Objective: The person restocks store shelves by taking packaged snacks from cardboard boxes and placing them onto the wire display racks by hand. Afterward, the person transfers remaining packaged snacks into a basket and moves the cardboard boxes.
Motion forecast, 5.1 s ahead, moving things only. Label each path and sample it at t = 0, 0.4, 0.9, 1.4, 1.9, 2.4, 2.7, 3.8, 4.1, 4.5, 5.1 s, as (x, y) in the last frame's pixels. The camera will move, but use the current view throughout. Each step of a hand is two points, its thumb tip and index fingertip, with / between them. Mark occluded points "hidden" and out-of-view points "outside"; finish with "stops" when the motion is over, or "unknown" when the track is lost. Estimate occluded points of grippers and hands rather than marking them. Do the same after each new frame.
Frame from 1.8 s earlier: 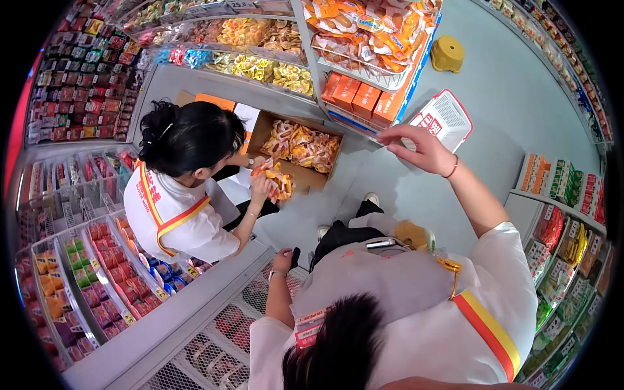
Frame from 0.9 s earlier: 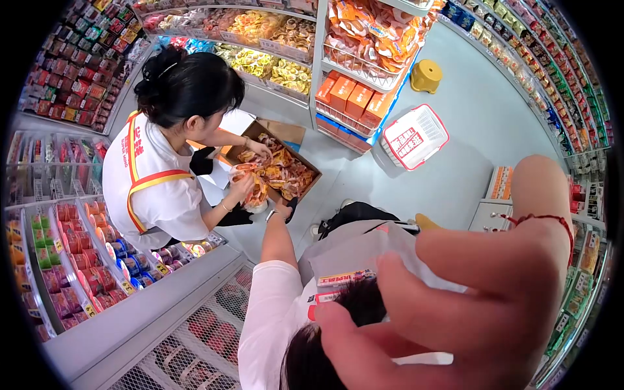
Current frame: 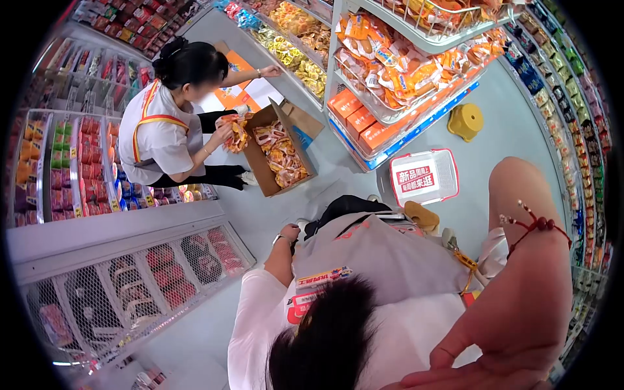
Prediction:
dark cloth: (284, 211) (307, 206) (309, 208) (312, 211) (316, 214) (404, 148) (455, 119) (418, 102) (426, 102) (399, 137) (359, 187)
left hand: (300, 229)/(300, 228) (302, 202)/(288, 192) (315, 223)/(312, 221) (318, 225)/(316, 223) (313, 187)/(314, 181) (363, 188)/(361, 167) (322, 220)/(317, 212) (314, 246)/(315, 246) (311, 245)/(312, 247) (309, 227)/(308, 224) (312, 228)/(314, 227)
right hand: (421, 379)/(404, 387) (478, 185)/(470, 178) (434, 214)/(431, 210) (427, 207)/(426, 205) (406, 150)/(399, 147) (392, 132)/(376, 134) (444, 106)/(436, 112) (416, 76)/(410, 88) (442, 67)/(423, 81) unknown

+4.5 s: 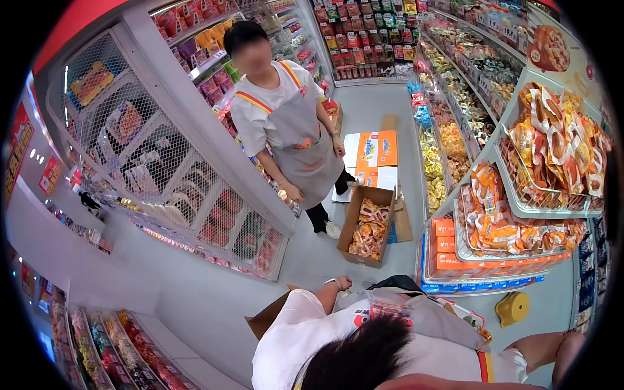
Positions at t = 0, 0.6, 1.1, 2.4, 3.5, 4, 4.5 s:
dark cloth: (464, 251) (421, 267) (423, 263) (445, 270) (491, 297) (421, 186) (354, 246)
left hand: (352, 284)/(352, 283) (353, 288)/(354, 289) (335, 300)/(334, 302) (527, 222)/(538, 199) (352, 296)/(352, 300) (338, 292)/(340, 291) (310, 330)/(312, 329)

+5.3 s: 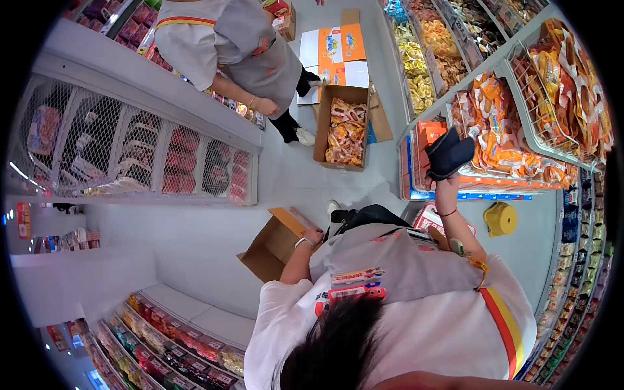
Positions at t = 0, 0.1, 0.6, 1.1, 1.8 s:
dark cloth: (449, 154) (445, 163) (449, 99) (402, 195) (429, 284)
empty orange cardboard box: (277, 247) (277, 247) (277, 247) (277, 247) (295, 233)
left hand: (322, 233)/(323, 229) (318, 238)/(319, 235) (322, 229)/(321, 227) (305, 239)/(303, 245) (293, 218)/(291, 217)
right hand: (437, 163)/(432, 171) (440, 153)/(436, 159) (400, 123)/(397, 138) (401, 196)/(400, 203) (429, 302)/(429, 303)

